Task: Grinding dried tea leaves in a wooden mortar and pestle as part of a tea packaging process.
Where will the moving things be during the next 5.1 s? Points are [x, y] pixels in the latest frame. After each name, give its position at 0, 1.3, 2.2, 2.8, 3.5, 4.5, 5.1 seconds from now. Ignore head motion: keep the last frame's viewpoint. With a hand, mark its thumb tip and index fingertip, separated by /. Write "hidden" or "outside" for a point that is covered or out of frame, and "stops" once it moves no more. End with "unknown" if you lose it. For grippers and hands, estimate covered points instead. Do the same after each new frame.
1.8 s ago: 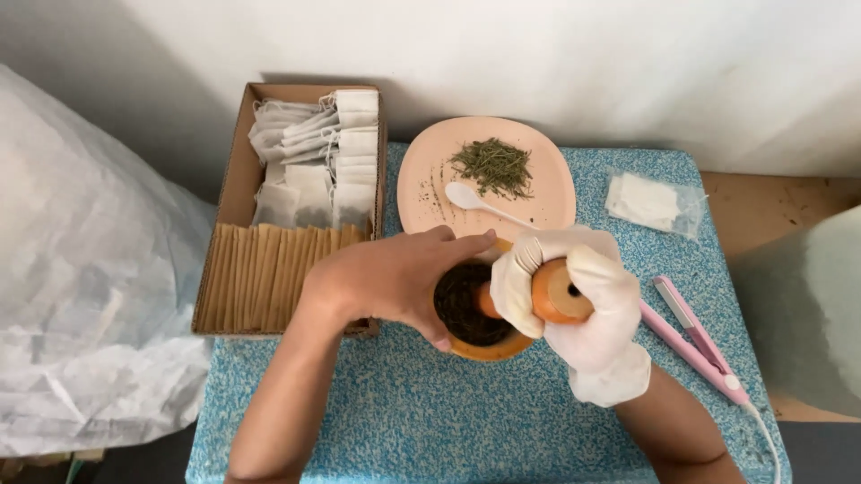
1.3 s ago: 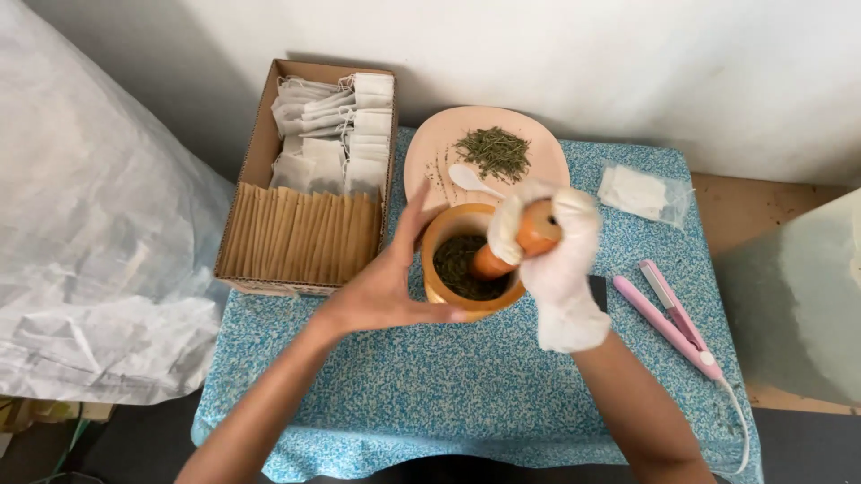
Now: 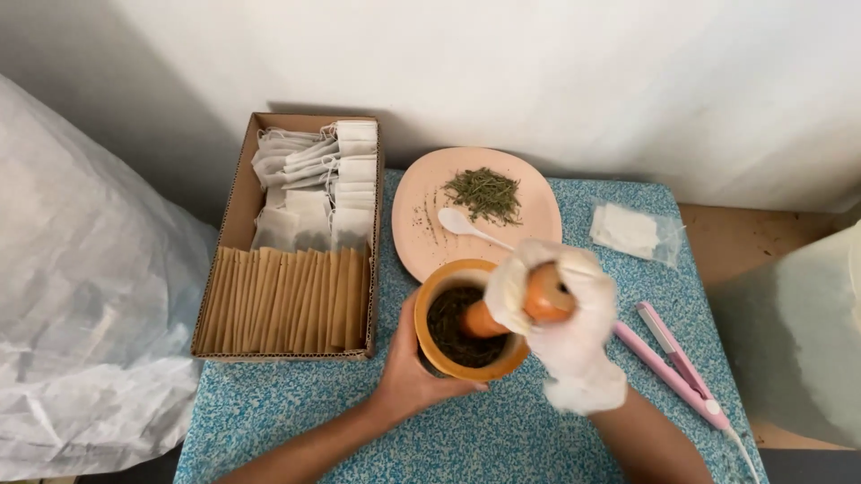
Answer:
wooden pestle: [519, 304] [532, 313] [512, 297] [539, 316] [507, 304] [526, 323] [501, 316]
right hand: [562, 252]/[527, 315] [560, 270]/[523, 329] [574, 256]/[523, 316] [573, 283]/[531, 330] [568, 263]/[512, 315] [579, 274]/[515, 331] [563, 262]/[511, 326]

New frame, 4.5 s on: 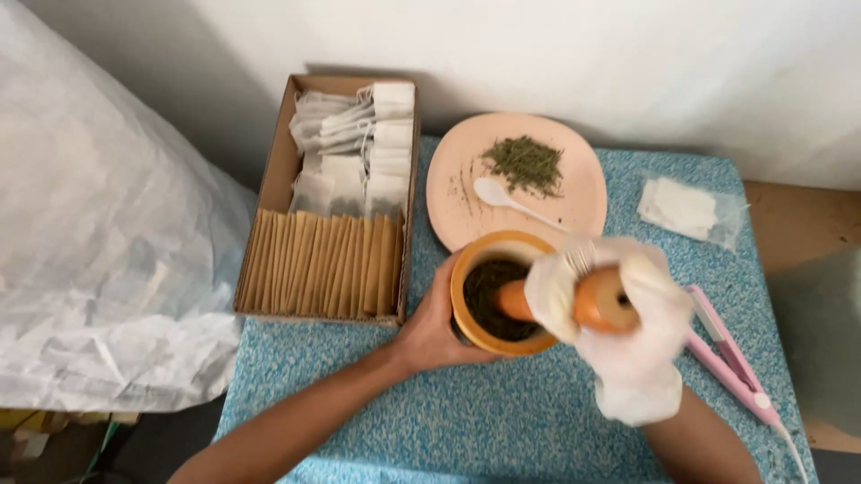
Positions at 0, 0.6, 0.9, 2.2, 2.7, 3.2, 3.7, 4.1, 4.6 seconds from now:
wooden pestle: [570, 300] [543, 292] [558, 295] [547, 291] [560, 300] [570, 299] [576, 299] [553, 290] [554, 292]
left hand: [510, 357]/[472, 240] [507, 359]/[469, 241] [511, 362]/[473, 240] [511, 358]/[469, 240] [509, 358]/[470, 239] [512, 357]/[470, 240] [534, 354]/[487, 221] [529, 355]/[481, 223] [529, 355]/[478, 222]
right hand: [636, 250]/[557, 308] [618, 236]/[553, 303] [621, 245]/[544, 311] [600, 260]/[548, 290] [610, 260]/[543, 312] [629, 259]/[552, 310] [634, 240]/[574, 309] [615, 250]/[563, 296] [616, 244]/[539, 298]

